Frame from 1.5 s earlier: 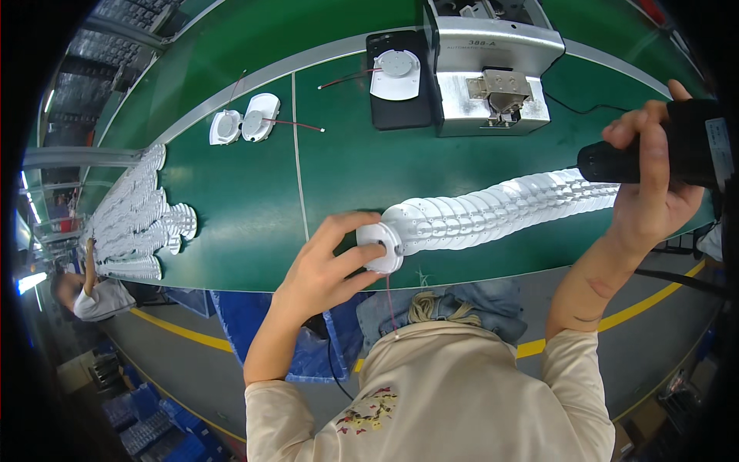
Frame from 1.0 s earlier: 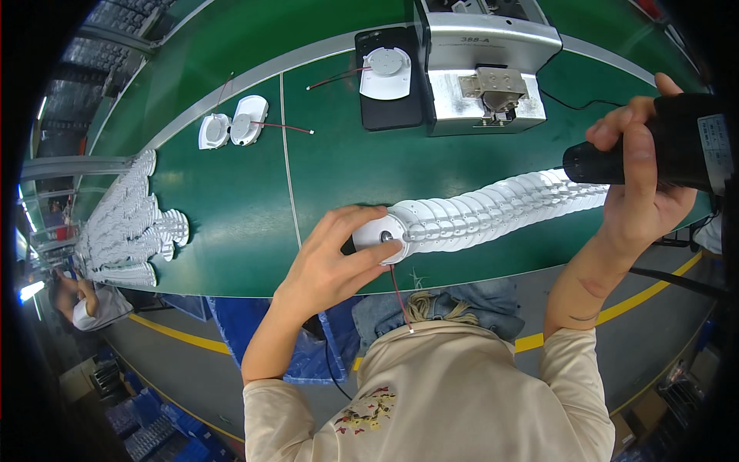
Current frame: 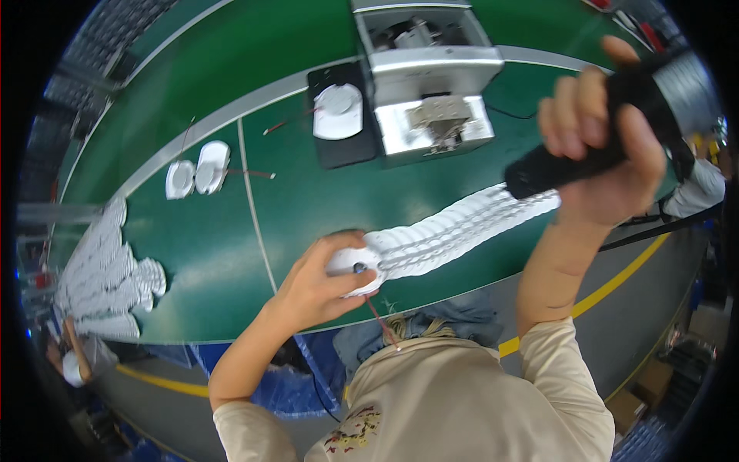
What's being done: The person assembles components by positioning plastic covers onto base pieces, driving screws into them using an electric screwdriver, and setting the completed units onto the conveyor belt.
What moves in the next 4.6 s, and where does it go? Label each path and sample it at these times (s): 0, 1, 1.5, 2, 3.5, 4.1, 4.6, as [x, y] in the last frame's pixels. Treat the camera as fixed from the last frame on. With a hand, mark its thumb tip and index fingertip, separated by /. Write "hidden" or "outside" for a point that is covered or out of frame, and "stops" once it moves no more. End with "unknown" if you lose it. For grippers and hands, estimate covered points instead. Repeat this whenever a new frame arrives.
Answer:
black electric screwdriver: [618, 125] [541, 174] [407, 244] [439, 208] [412, 327] [560, 281] [606, 251]
white plastic cover with red wire: [356, 269] [367, 260] [373, 258] [368, 259] [375, 257] [339, 260] [331, 16]
left hand: [362, 293]/[370, 277] [376, 283]/[381, 266] [375, 282]/[385, 264] [372, 284]/[382, 265] [378, 285]/[381, 266] [355, 282]/[357, 255] [227, 145]/[205, 127]
right hand: [637, 124]/[585, 27] [566, 194]/[545, 60] [339, 276]/[378, 181] [362, 265]/[368, 176] [361, 335]/[389, 261] [556, 339]/[598, 217] [562, 294]/[592, 205]

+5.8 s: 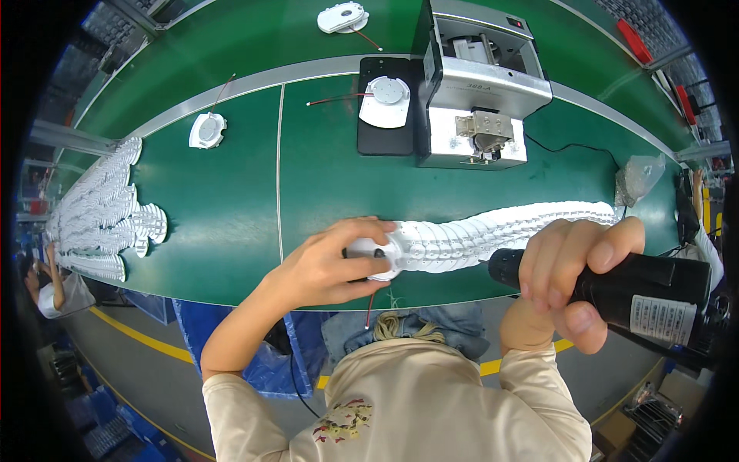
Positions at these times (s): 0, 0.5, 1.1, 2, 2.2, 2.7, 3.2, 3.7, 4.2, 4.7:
black electric screwdriver: [612, 289] [600, 262] [595, 259] [590, 76] [594, 163] [508, 251] [507, 247] [512, 223] [592, 78] [543, 267]
white plastic cover with red wire: [374, 254] [386, 246] [391, 247] stops
left hand: [381, 278]/[380, 266] [391, 275]/[397, 262] [390, 274]/[404, 262] [389, 277]/[402, 267] [399, 273]/[403, 267] [399, 274]/[406, 266] [402, 273]/[403, 269] [394, 276]/[408, 267] stops
right hand: [553, 317]/[602, 252] [554, 300]/[593, 228] [555, 299]/[592, 227] [561, 68]/[559, 31] [586, 173]/[589, 103] [418, 265]/[469, 199] [425, 271]/[469, 195] [425, 262]/[457, 186] [576, 65]/[572, 24] [506, 298]/[549, 210]

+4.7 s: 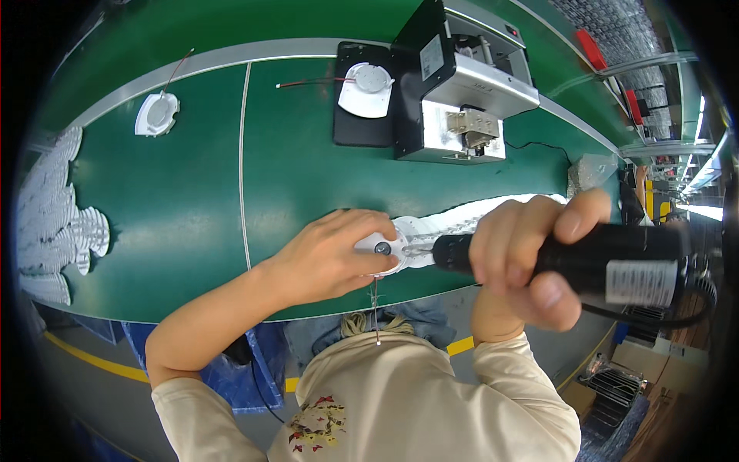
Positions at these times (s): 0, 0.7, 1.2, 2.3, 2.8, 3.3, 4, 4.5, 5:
black electric screwdriver: [572, 260] [529, 289] [591, 263] [592, 271] [601, 269] [601, 266] [600, 257] [611, 122] [599, 160]
white plastic cover with red wire: [379, 248] [379, 253] [259, 113] outside stops
white plastic cover with red wire: [157, 114] [157, 114] [157, 114] [202, 227] [224, 224] [385, 245] [391, 247] [393, 253] [397, 252]
left hand: [372, 275]/[390, 263] [364, 278]/[385, 265] [259, 150]/[253, 96] [224, 214]/[203, 168] [211, 253]/[209, 232] [362, 273]/[383, 257] [369, 273]/[397, 262] [378, 278]/[399, 267] [390, 274]/[402, 265]
right hand: [539, 289]/[574, 214] [443, 309]/[469, 263] [567, 301]/[599, 240] [564, 303]/[593, 250] [560, 301]/[589, 250] [560, 301]/[590, 252] [560, 294]/[591, 238] [599, 96]/[598, 63] [586, 166]/[587, 115]

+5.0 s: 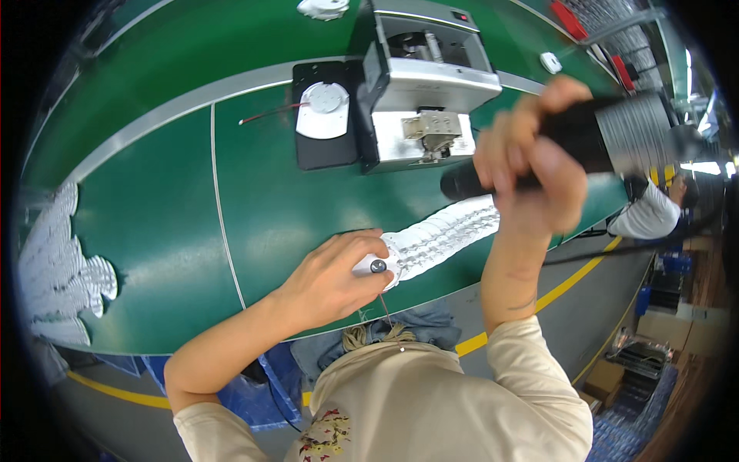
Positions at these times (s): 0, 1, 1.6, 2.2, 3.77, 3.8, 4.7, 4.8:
black electric screwdriver: [566, 144] [509, 241] [555, 86] [556, 124] [573, 280] [561, 273] [618, 185] [609, 189]
white plastic cover with red wire: [375, 267] [370, 267] [374, 267] [371, 268] [175, 118] [145, 128] stops
left hand: [375, 287]/[383, 278] [373, 290]/[380, 279] [372, 290]/[384, 277] [372, 291]/[382, 278] [199, 170]/[161, 135] [191, 167]/[149, 132] [201, 255]/[193, 257] [200, 246]/[194, 248]
right hand: [550, 155]/[545, 92] [431, 290]/[446, 211] [537, 72]/[534, 30] [541, 123]/[537, 70] [553, 299]/[570, 228] [550, 296]/[567, 226] [626, 173]/[623, 142] [625, 185]/[621, 147]

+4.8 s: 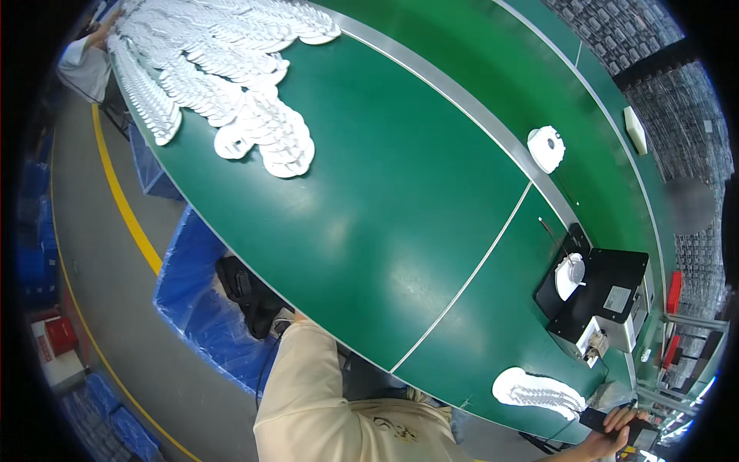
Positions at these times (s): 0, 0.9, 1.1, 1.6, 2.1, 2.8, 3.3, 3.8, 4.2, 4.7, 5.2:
white plastic cover with red wire: hidden hidden [271, 209] [244, 217] [205, 286] [484, 346] [499, 314] [501, 346] [489, 364] [487, 346] [487, 346]
white plastic cover with red wire: hidden hidden [271, 207] [243, 208] [218, 217] [478, 132] stops
left hand: [323, 184]/[315, 177] [276, 209]/[272, 207] [284, 213]/[278, 211] [258, 214]/[247, 211] [245, 281]/[207, 234] [483, 347]/[499, 325] [468, 328]/[490, 320] [474, 362]/[497, 356] [469, 378]/[502, 348] [491, 405]/[536, 367] [500, 396]/[553, 370]
right hand: [626, 430]/[639, 412] [627, 428]/[640, 412] [635, 425]/[648, 410] [633, 414]/[648, 396] [618, 433]/[636, 413] [616, 438]/[634, 413] [608, 447]/[638, 422] stops

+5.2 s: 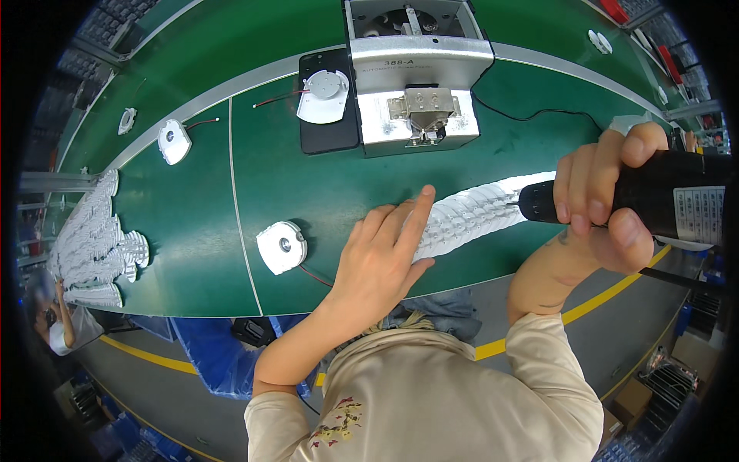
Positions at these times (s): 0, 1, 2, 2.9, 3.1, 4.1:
black electric screwdriver: [633, 199] [617, 201] [619, 210] [606, 77] [567, 34] [409, 206]
white plastic cover with red wire: [282, 246] [367, 264] [381, 251] [369, 233] stops
left hand: [421, 265]/[427, 192] [384, 283]/[379, 270] [399, 269]/[392, 255] [375, 256]/[372, 245] [376, 258]/[375, 246] [376, 256]/[381, 248]
right hand: [619, 243]/[632, 143] [608, 251]/[620, 144] [613, 258]/[631, 133] [592, 56]/outside outside [369, 236]/[394, 161]

